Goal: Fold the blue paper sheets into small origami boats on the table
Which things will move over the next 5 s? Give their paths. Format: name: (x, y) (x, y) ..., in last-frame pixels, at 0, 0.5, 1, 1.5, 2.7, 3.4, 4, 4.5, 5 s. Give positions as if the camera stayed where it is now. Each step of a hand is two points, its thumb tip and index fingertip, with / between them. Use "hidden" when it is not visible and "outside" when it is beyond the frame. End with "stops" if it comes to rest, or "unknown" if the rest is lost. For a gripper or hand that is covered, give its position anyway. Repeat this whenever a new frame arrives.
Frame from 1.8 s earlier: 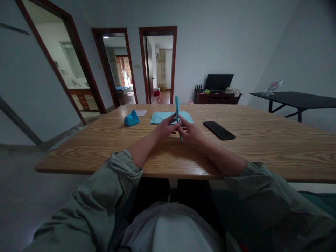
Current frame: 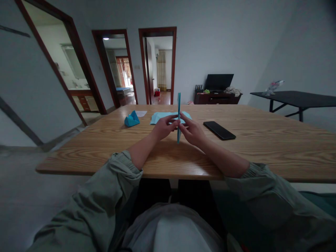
light blue folded origami paper: (179, 118) (176, 123) (177, 123) (176, 123) (175, 126) (175, 127) (176, 136) (172, 137) (171, 137)
left hand: (180, 121)/(180, 116) (177, 126)/(176, 120) (171, 125)/(171, 117) (164, 121)/(168, 116) (174, 129)/(171, 118) (168, 128)/(168, 122) (181, 142)/(179, 133) (171, 147)/(173, 136) (165, 134)/(166, 135)
right hand: (179, 125)/(179, 112) (177, 130)/(177, 114) (181, 123)/(180, 122) (188, 122)/(182, 116) (178, 130)/(178, 125) (181, 128)/(181, 126) (178, 139)/(174, 130) (178, 144)/(176, 133) (179, 134)/(182, 139)

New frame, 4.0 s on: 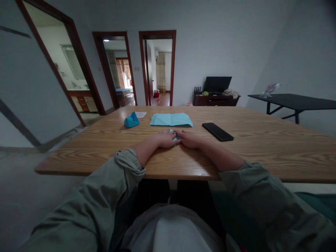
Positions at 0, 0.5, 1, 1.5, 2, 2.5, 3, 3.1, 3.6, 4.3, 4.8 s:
light blue folded origami paper: (175, 137) (172, 138) (171, 138) (172, 136) (173, 137) (176, 138) (175, 135) (174, 129) (172, 122) (172, 136) (172, 134)
left hand: (181, 143)/(179, 134) (171, 148)/(172, 137) (165, 135)/(166, 135) (167, 137)/(170, 132) (174, 145)/(172, 133) (174, 148)/(175, 134) (176, 145)/(176, 127) (178, 139)/(176, 122) (169, 116)/(167, 113) (166, 143)/(167, 139) (167, 134)/(169, 131)
right hand: (178, 139)/(173, 131) (178, 145)/(175, 134) (179, 135)/(181, 140) (180, 137)/(176, 127) (177, 140)/(175, 135) (183, 130)/(182, 127) (181, 129)/(175, 129) (179, 127)/(173, 124) (179, 132)/(173, 119) (178, 143)/(174, 137) (179, 133)/(179, 135)

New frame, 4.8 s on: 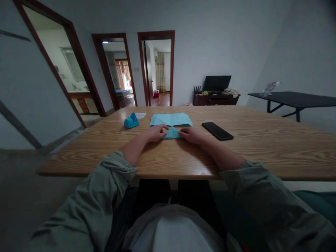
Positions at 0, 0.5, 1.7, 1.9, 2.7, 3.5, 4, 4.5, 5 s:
left hand: (167, 134)/(168, 131) (170, 135)/(170, 133) (172, 131)/(170, 121) (174, 134)/(173, 131) (173, 134)/(169, 134) (165, 136)/(165, 131) (164, 136)/(165, 131) (166, 133)/(166, 129) (172, 124)/(168, 119)

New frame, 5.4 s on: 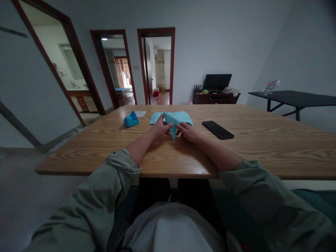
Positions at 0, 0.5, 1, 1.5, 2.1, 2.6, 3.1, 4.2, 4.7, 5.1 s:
light blue folded origami paper: (172, 124) (176, 121) (177, 122) (177, 127) (176, 130) (173, 128) (175, 128) (177, 132) stops
left hand: (174, 124)/(170, 118) (180, 120)/(178, 114) (179, 124)/(178, 116) (178, 126)/(178, 119) (174, 123)/(176, 120) (173, 125)/(169, 113) (175, 134)/(174, 130) (176, 131)/(176, 126) (174, 129)/(174, 127) (170, 131)/(173, 130)
right hand: (176, 126)/(176, 128) (174, 126)/(173, 120) (177, 124)/(171, 121) (177, 127)/(172, 120) (182, 127)/(175, 121) (179, 131)/(175, 119) (178, 130)/(179, 131) (177, 129)/(177, 131) (177, 131)/(178, 131) (178, 130)/(179, 129)

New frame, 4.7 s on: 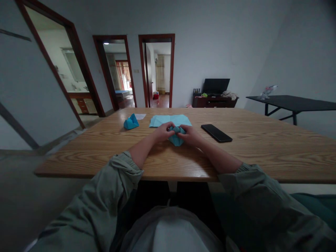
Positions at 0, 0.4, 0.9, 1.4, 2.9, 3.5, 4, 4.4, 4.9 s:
left hand: (174, 132)/(175, 131) (171, 134)/(173, 133) (167, 135)/(171, 134) (165, 133)/(168, 133) (173, 135)/(172, 135) stops
right hand: (178, 134)/(179, 134) (179, 134)/(180, 132) (181, 136)/(181, 136) (189, 137)/(182, 135) (182, 140)/(182, 137) stops

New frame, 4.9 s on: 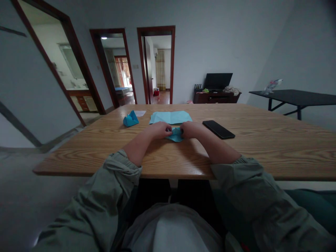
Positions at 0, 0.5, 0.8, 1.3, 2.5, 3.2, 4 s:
light blue folded origami paper: (176, 134) (173, 133) (172, 133) (169, 131) (118, 122) stops
light blue creased paper sheet: (171, 117) (171, 117) (171, 117) (171, 117) (171, 117) (172, 121) (172, 126)
left hand: (172, 134)/(171, 133) (168, 133)/(165, 130) (163, 135)/(161, 132) (157, 132)/(157, 130) (115, 124)/(113, 121) (156, 127)/(156, 123) (170, 138)/(167, 135)
right hand: (183, 136)/(183, 134) (181, 135)/(181, 134) (180, 135)/(180, 134) (179, 129)/(178, 129) (181, 128)/(184, 126) (185, 133)/(185, 129) (180, 131)/(179, 128)

